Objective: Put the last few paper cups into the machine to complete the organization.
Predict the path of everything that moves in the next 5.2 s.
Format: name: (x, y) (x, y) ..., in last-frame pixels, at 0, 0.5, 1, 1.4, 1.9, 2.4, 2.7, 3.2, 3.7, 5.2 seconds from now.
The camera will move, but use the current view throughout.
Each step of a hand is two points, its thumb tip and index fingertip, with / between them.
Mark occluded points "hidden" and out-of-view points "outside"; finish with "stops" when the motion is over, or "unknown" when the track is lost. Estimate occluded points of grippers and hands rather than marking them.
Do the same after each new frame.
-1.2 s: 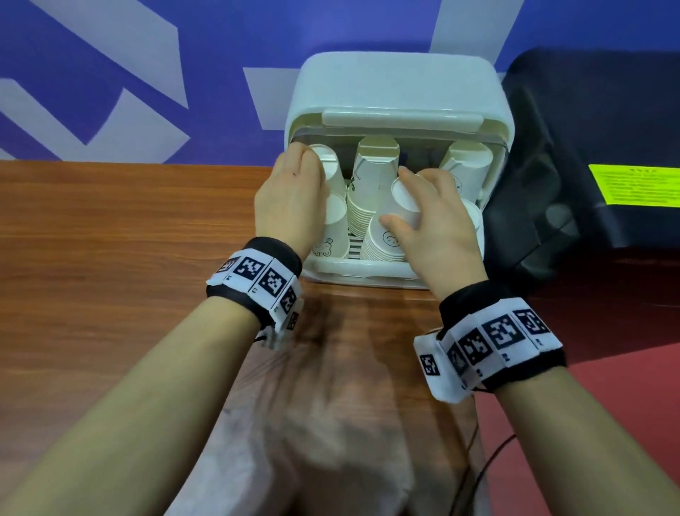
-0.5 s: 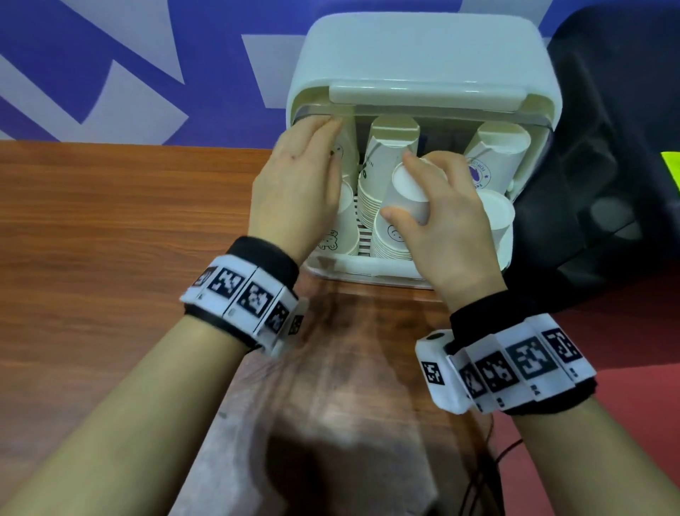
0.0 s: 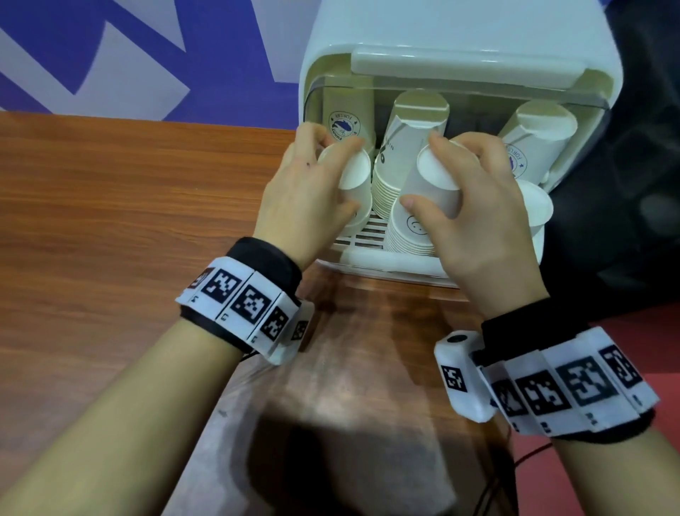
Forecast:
short paper cup stack with cartoon print: (353, 191) (361, 178) (353, 166) (347, 157) (338, 144) stops
tall paper cup stack with black lettering: (406, 147) (406, 147) (412, 151) (415, 142) (418, 135) (398, 138) (395, 138) (412, 95) stops
paper cup stack with smiley print: (423, 204) (426, 203) (444, 209) (452, 204) (447, 200) (419, 178) (417, 177) (407, 162) (413, 163) (422, 160)
left hand: (347, 206)/(357, 146) (350, 180)/(362, 117) (401, 151)/(391, 123) (402, 150)/(389, 142) (386, 150)/(398, 98) (378, 158)/(393, 104) (380, 156)/(396, 99) (350, 175)/(365, 118) (366, 187)/(380, 129) (396, 183)/(410, 120)
right hand: (410, 196)/(433, 143) (410, 201)/(437, 147) (433, 216)/(471, 180) (435, 217)/(468, 180) (441, 214)/(468, 173) (414, 176)/(451, 163) (409, 172)/(453, 150) (400, 147)/(443, 131) (454, 170)/(464, 139) (487, 177)/(531, 130)

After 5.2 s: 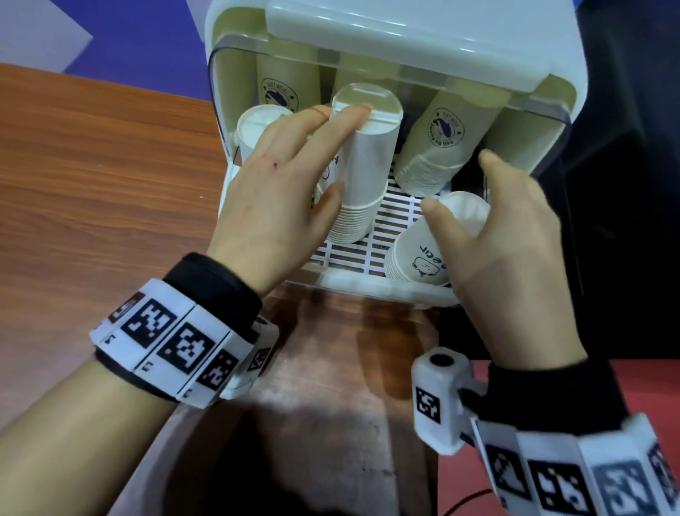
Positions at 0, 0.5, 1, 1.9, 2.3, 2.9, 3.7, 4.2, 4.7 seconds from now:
paper cup stack with smiley print: (359, 162) (359, 156) (360, 156) (359, 161) (361, 159) (361, 158) (341, 149) stops
paper cup stack with round blue logo: (441, 136) (441, 136) (432, 147) (435, 123) stops
paper cup stack with bear print: (433, 245) (433, 245) (433, 245) (428, 229) (415, 198) (417, 193) (430, 190) stops
clear cabinet lid with white handle: (402, 51) (402, 51) (402, 51) (402, 51) (402, 51) (402, 51) (396, 73) (365, 180) (362, 180)
left hand: (330, 185)/(349, 110) (332, 181)/(351, 109) (332, 182)/(348, 110) (329, 186)/(348, 107) (331, 187)/(351, 106) (332, 181)/(357, 99) (329, 95)/(338, 68) (256, 256)/(287, 249) (265, 298)/(312, 259)
right hand: (432, 189)/(485, 139) (444, 137)/(474, 98) (442, 143)/(463, 121) (420, 203)/(454, 151) (404, 178)/(450, 133) (410, 197)/(440, 136) (466, 141)/(459, 103) (426, 310)/(412, 280) (415, 313)/(395, 264)

